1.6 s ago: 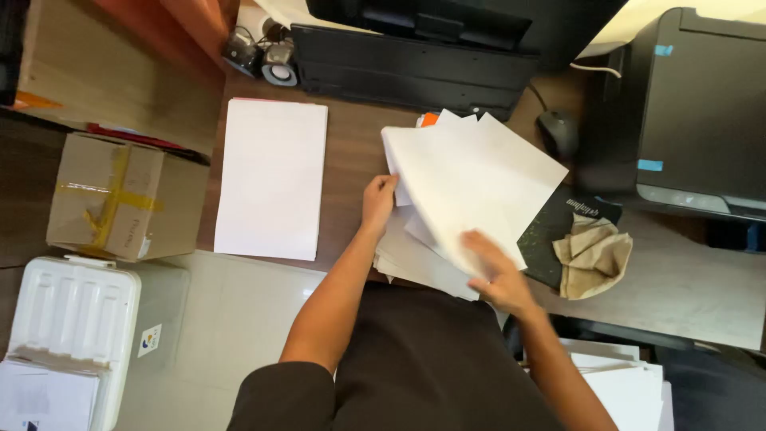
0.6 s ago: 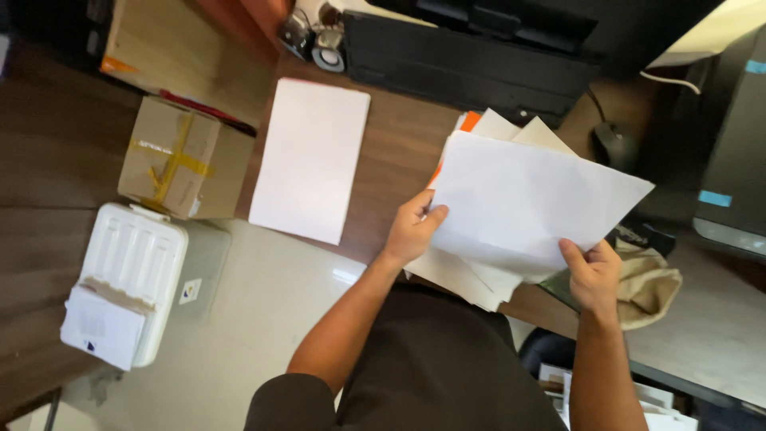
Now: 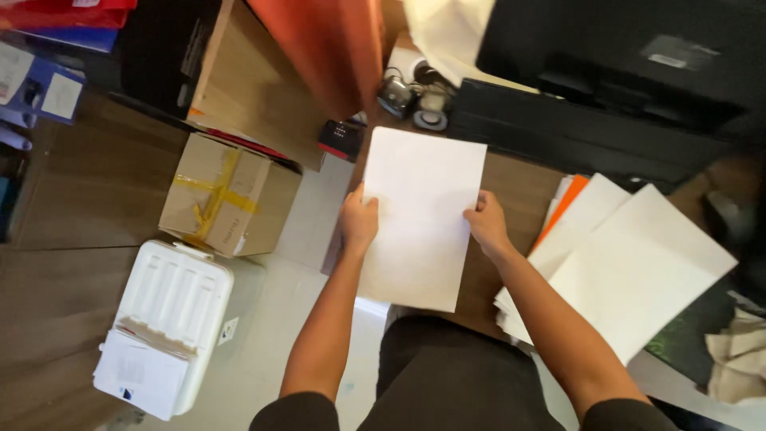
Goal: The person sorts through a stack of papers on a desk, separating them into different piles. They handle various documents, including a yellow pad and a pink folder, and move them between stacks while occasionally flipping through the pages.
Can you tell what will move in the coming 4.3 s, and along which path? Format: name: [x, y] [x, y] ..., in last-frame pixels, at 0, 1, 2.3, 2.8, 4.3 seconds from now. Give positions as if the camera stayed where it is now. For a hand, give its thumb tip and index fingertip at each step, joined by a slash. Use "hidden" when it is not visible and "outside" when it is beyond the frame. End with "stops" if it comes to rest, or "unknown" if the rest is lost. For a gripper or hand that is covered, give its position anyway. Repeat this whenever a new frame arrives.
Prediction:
white printed paper sheets: [634, 273] [639, 267] [739, 298] [691, 272] outside
left hand: [375, 199]/[366, 181] [392, 209]/[393, 200] [536, 287]/[527, 287] [631, 322]/[628, 323] [603, 298]/[579, 314]
right hand: [466, 210]/[470, 190] [545, 290]/[579, 268] outside [646, 340]/[655, 315] outside

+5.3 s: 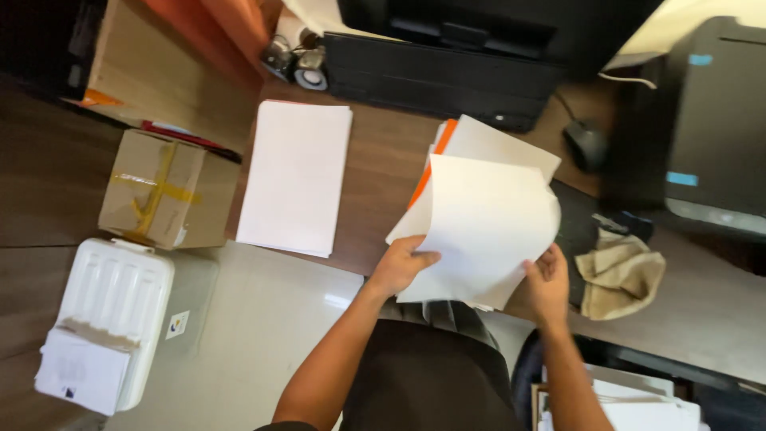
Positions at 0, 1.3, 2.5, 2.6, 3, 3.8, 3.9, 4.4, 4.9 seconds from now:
white printed paper sheets: [481, 230] [299, 171] stops
short white paper sheets: hidden [456, 212] [496, 210] [503, 212] [503, 216] [488, 203] [504, 212] [479, 193] [476, 208]
left hand: [438, 256]/[445, 243] [264, 182]/[248, 164] [431, 255]/[430, 258] [441, 258]/[436, 263] [459, 257]/[457, 255] [415, 228]/[404, 198] [405, 225]/[401, 196] [416, 226]/[413, 230] [419, 231]/[424, 237]
right hand: [527, 261]/[544, 241] [345, 182]/[362, 165] [487, 271]/[495, 247] [466, 288]/[472, 256] [469, 279]/[471, 257] [551, 254]/[544, 258] [569, 262]/[581, 261] [502, 252]/[510, 243] [502, 230]/[526, 218]

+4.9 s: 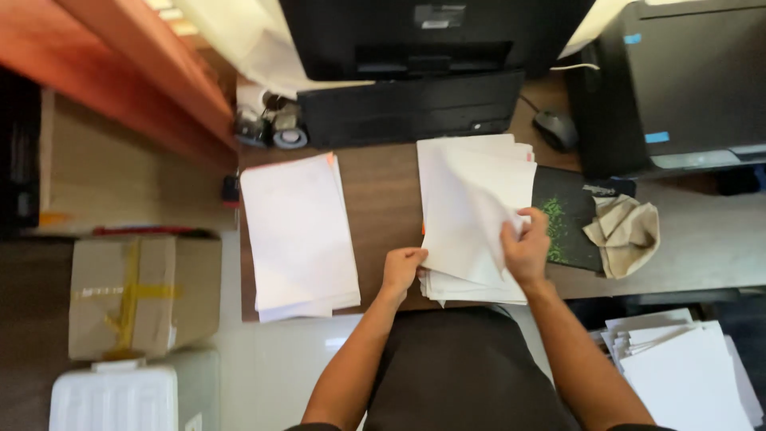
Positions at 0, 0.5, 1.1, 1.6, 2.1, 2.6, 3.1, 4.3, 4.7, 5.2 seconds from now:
short white paper sheets: [474, 212] [480, 210] [475, 220] [480, 224] [485, 221] [482, 207] [478, 218] [502, 205] [589, 207] [515, 163]
left hand: [425, 250]/[430, 254] [437, 247]/[428, 256] [443, 260]/[448, 264] [454, 268]/[457, 269] [453, 260]/[456, 266] [449, 242]/[442, 263] [450, 244]/[443, 262] [466, 245]/[463, 235] [497, 267]/[490, 254] [436, 257]/[441, 254]
right hand: [504, 224]/[522, 207] [497, 240]/[482, 231] [496, 254]/[493, 254] [497, 261]/[519, 259] [529, 223]/[529, 216] [513, 244]/[498, 235] [474, 279]/[465, 258] [540, 230]/[543, 216] [592, 196]/[589, 181] [539, 181]/[540, 170]

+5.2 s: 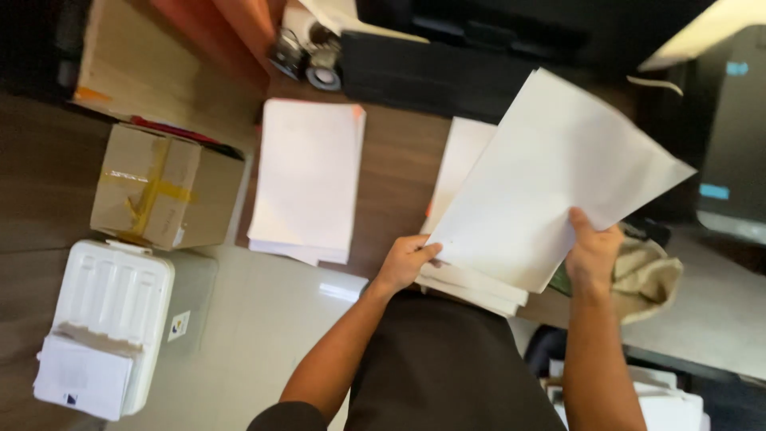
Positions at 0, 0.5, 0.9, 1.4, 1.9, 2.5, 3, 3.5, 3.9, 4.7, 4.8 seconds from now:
short white paper sheets: [557, 180] [329, 188] [315, 173] [309, 169] [315, 175] [322, 165] stops
white paper sheets with corner logo: [464, 162] [464, 162] [464, 162] [464, 162] [464, 162] [464, 162] [500, 204] [495, 203] [559, 238] [503, 208] [509, 201]
small peach sticky tab: [357, 113] [359, 114] [361, 114] [368, 123] [383, 115] stops
left hand: [438, 245]/[446, 244] [291, 215]/[294, 205] [277, 198]/[282, 193] [270, 192]/[276, 185] [276, 199]/[269, 177] [385, 215]/[384, 205] [434, 230]/[430, 223] [438, 232]/[437, 223] [520, 240]/[533, 239] [460, 249]/[465, 250] [460, 254]/[464, 254]
right hand: [574, 208]/[580, 196] [399, 131]/[393, 128] [369, 131]/[363, 105] [366, 128]/[374, 114] [349, 185]/[358, 180] [460, 227]/[469, 217] [524, 263]/[534, 252] [508, 276]/[514, 254] [617, 241]/[684, 198] [555, 253]/[551, 250] [563, 251]/[558, 250]

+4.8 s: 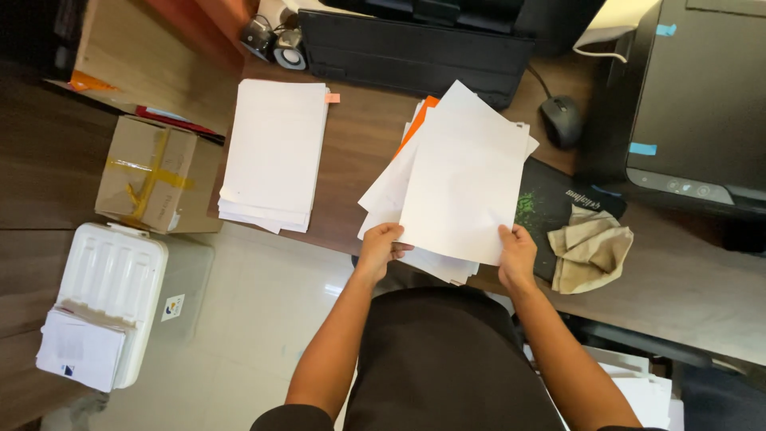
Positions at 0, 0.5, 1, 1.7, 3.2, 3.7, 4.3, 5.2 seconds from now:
white paper sheets with corner logo: [466, 186] [463, 181] [444, 182] [440, 185] [473, 209] [505, 194] [456, 190] [277, 155]
left hand: [400, 228]/[405, 229] [410, 225]/[410, 231] [385, 213]/[386, 218] [394, 211]/[387, 215] [422, 227]/[415, 218] [442, 256]/[447, 244] [379, 202]/[381, 187] [248, 173]/[239, 158]
right hand: [503, 226]/[499, 225] [438, 250]/[452, 222] [444, 231]/[446, 239] [466, 216]/[473, 214] [516, 227]/[525, 220] [530, 237]/[541, 212] [478, 210]/[479, 199] [311, 171]/[324, 164]

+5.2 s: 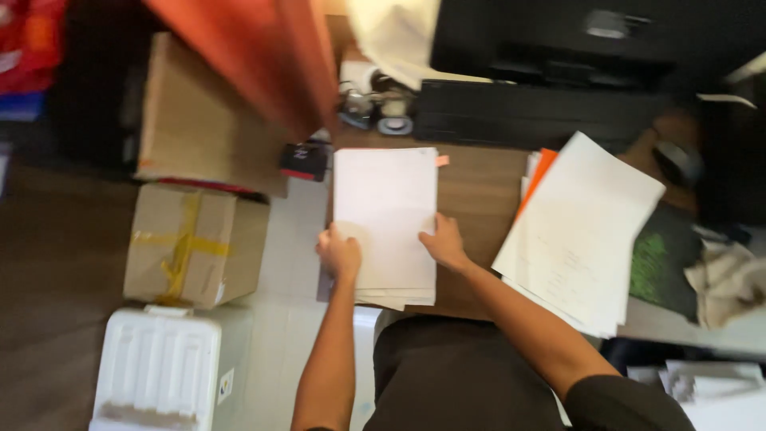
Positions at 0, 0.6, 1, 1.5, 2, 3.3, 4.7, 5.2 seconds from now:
long off-white paper sheets: [577, 232] [601, 226] [631, 222] [726, 288] [703, 332] [389, 234] [407, 223] [407, 223]
glossy orange sheet: [539, 176] [539, 176] [539, 176] [539, 176] [539, 176] [539, 176] [568, 205] [557, 208]
left hand: [347, 240]/[333, 224] [500, 266]/[485, 258] [519, 242]/[523, 239] [572, 306]/[588, 315] [534, 308]/[546, 314] [349, 255]/[333, 234] [523, 230]/[514, 221] [521, 236]/[507, 232]
right hand: [423, 232]/[430, 222] [597, 254]/[598, 245] [647, 264]/[639, 257] outside/[706, 232] [708, 237]/[717, 222] [427, 222]/[442, 192] [585, 281]/[586, 257] [581, 296]/[575, 269]

